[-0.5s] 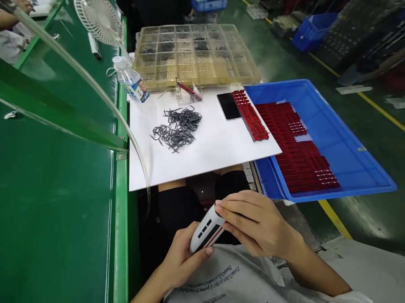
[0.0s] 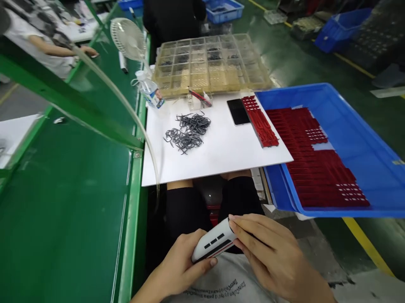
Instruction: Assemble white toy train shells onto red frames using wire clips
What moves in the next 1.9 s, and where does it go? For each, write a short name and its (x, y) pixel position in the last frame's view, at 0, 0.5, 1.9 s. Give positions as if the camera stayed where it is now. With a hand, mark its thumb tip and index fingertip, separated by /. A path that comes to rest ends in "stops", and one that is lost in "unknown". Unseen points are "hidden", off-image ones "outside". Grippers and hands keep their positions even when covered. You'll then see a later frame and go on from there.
white toy train shell: (214, 242) (188, 264) (146, 284)
left hand: (215, 258)/(211, 252) (192, 276)/(189, 268) (159, 277)/(157, 265)
right hand: (241, 238)/(226, 227) (211, 254)/(195, 250) (174, 270)/(162, 240)

